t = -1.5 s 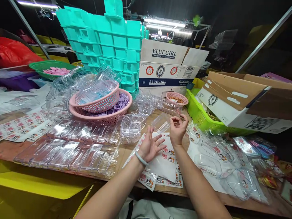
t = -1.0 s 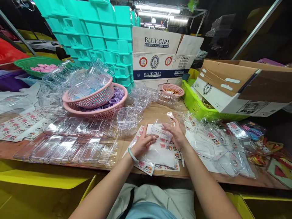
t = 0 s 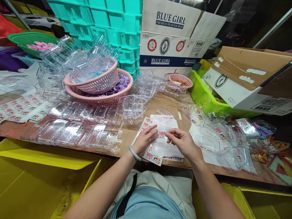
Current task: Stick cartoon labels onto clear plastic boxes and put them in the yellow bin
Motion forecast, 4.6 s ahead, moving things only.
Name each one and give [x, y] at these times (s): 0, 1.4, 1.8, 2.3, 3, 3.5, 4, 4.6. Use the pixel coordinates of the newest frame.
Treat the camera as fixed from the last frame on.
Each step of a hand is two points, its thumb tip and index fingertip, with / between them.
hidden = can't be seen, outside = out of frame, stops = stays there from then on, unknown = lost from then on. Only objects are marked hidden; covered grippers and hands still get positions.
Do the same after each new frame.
white label backing sheet: [165, 141] [168, 138] [166, 135] [164, 140] [165, 139] [160, 141] [157, 142] [151, 139]
clear plastic box: [162, 136] [200, 129] hidden hidden hidden hidden hidden hidden
cartoon label: hidden [175, 139] hidden hidden hidden [162, 138] [161, 138] [190, 130]
cartoon label: hidden [174, 132] [174, 132] hidden hidden hidden hidden [159, 133]
left hand: [157, 130]/[158, 126] [160, 131]/[153, 124] [157, 128]/[156, 124] [162, 139]/[166, 140] [163, 141]/[165, 138] [162, 144]/[164, 141] [158, 147]/[161, 141] [144, 147]/[136, 131]
right hand: [166, 133]/[165, 135] [195, 130]/[200, 121] [170, 152]/[168, 142] [167, 159]/[163, 150] [166, 148]/[168, 140] [169, 142]/[167, 141] [167, 144]/[164, 142] [193, 132]/[192, 129]

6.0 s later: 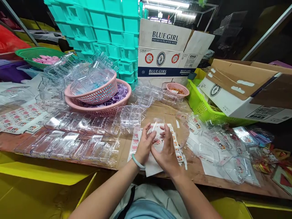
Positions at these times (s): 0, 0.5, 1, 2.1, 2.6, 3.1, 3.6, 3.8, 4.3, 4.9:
white label backing sheet: [156, 159] [156, 159] [156, 159] [156, 159] [163, 151] [166, 147] [157, 143] [157, 144] [158, 142] [154, 140]
clear plastic box: [158, 130] [155, 147] [156, 148] [161, 145] [176, 148] [191, 151] stops
left hand: [155, 132]/[152, 124] [152, 140]/[156, 137] [152, 140]/[158, 139] [159, 152]/[161, 139] [150, 147]/[141, 131] [163, 145]/[163, 142] [157, 148]/[157, 138] [158, 150]/[159, 139] [159, 152]/[161, 141] [158, 144]/[160, 139]
right hand: [154, 141]/[167, 123] [161, 142]/[161, 143] [159, 144]/[158, 147] [164, 149]/[168, 134] [169, 119]/[170, 112] [170, 141]/[167, 136] [163, 147]/[162, 139] [166, 145]/[164, 140] [168, 142]/[167, 139] [164, 144]/[163, 139]

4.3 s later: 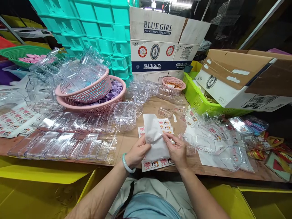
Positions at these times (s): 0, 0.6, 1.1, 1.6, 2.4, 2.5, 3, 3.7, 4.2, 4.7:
white label backing sheet: [154, 137] [149, 135] [155, 140] [157, 145] stops
cartoon label: hidden hidden [175, 124] [152, 132] [163, 108] [161, 113] [162, 122] [164, 132] [160, 141] hidden
left hand: [154, 147]/[157, 136] [153, 139]/[156, 134] [150, 141]/[150, 135] [151, 133]/[153, 134] [152, 117]/[156, 118] [155, 116]/[159, 118] [159, 127]/[160, 127] [161, 134]/[156, 137] [159, 139]/[155, 141] [162, 158]/[163, 146]
right hand: [164, 136]/[163, 133] [159, 139]/[159, 133] [182, 126]/[180, 125] [155, 143]/[157, 130] [166, 106]/[169, 97] [163, 112]/[167, 103] [167, 118]/[169, 115] [170, 130]/[171, 135] [167, 141]/[162, 135] [177, 95]/[184, 85]

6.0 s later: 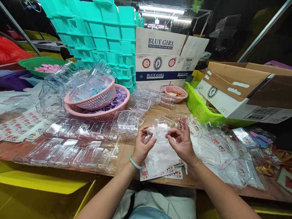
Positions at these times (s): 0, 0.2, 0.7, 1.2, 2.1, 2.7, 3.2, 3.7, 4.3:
white label backing sheet: [160, 155] [160, 155] [160, 155] [160, 155] [160, 155] [160, 155] [160, 155] [158, 148] outside
clear plastic box: [162, 129] [158, 132] [157, 151] [155, 153] [154, 155] [159, 152] [174, 155] [190, 155] hidden
cartoon label: [181, 123] [178, 116] [161, 119] [160, 147] [155, 155] [160, 153] [175, 156] hidden hidden
left hand: [156, 138]/[149, 127] [154, 140]/[146, 130] [151, 148]/[151, 142] [152, 146]/[155, 144] [151, 146]/[156, 144] [158, 153]/[156, 143] [164, 157]/[162, 143] [144, 158]/[143, 154] [153, 160]/[150, 148]
right hand: [168, 138]/[179, 120] [165, 134]/[176, 115] [165, 129]/[162, 115] [161, 150]/[161, 154] [155, 151]/[162, 161] [172, 143]/[177, 141] [179, 155]/[179, 139] [164, 162]/[163, 145] outside

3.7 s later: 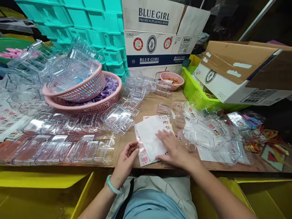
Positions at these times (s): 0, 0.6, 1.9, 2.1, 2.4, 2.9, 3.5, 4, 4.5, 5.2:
white label backing sheet: [154, 137] outside [263, 132] stops
full cartoon label sheet: [142, 152] [142, 152] [159, 133] [160, 134] [161, 134] [160, 135] [156, 134] stops
clear plastic box: hidden hidden [164, 112] [164, 112] [164, 112] [164, 112] [164, 112] [162, 110] [152, 134] [156, 142]
cartoon label: hidden hidden [158, 149] [160, 150] [163, 151] [170, 147] [157, 143] [173, 104] [176, 123] [160, 140]
left hand: [140, 148]/[139, 144] [150, 148]/[146, 138] [155, 146]/[153, 151] [157, 147]/[153, 152] [161, 149]/[161, 153] [161, 151]/[157, 157] [154, 139]/[156, 141] [153, 131]/[157, 133] [151, 133]/[149, 127] [150, 135]/[152, 131]
right hand: [161, 149]/[159, 134] outside [164, 150]/[158, 142] [157, 155]/[159, 146] [161, 153]/[160, 150] [174, 143]/[171, 145] [160, 145]/[160, 135] [168, 109]/[173, 101] [175, 131]/[176, 125] [161, 139]/[162, 145]

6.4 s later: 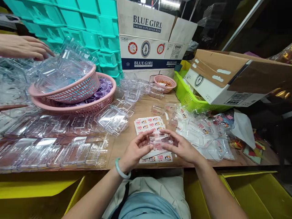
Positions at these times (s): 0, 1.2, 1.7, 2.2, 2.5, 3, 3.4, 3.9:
clear plastic box: [157, 141] [178, 146] [178, 146] [178, 146] [178, 146] [178, 146] hidden hidden
clear plastic box: [158, 110] [158, 110] [158, 110] [158, 110] [158, 110] [158, 110] [158, 110] [146, 103]
cartoon label: [158, 144] [177, 147] hidden hidden hidden hidden hidden hidden
cartoon label: hidden hidden hidden [147, 143] [149, 142] [141, 133] [148, 96] [156, 80]
left hand: [154, 144]/[153, 131] [145, 144]/[143, 146] [148, 149]/[150, 146] [149, 149]/[150, 147] [147, 147]/[143, 152] [143, 138]/[148, 138] [140, 132]/[144, 130] [131, 122]/[142, 120]
right hand: [164, 143]/[162, 129] [153, 151]/[147, 142] [150, 144]/[146, 142] [148, 145]/[144, 142] [151, 139]/[148, 138] [144, 147]/[142, 135] [145, 99]/[145, 97] [148, 95]/[156, 81]

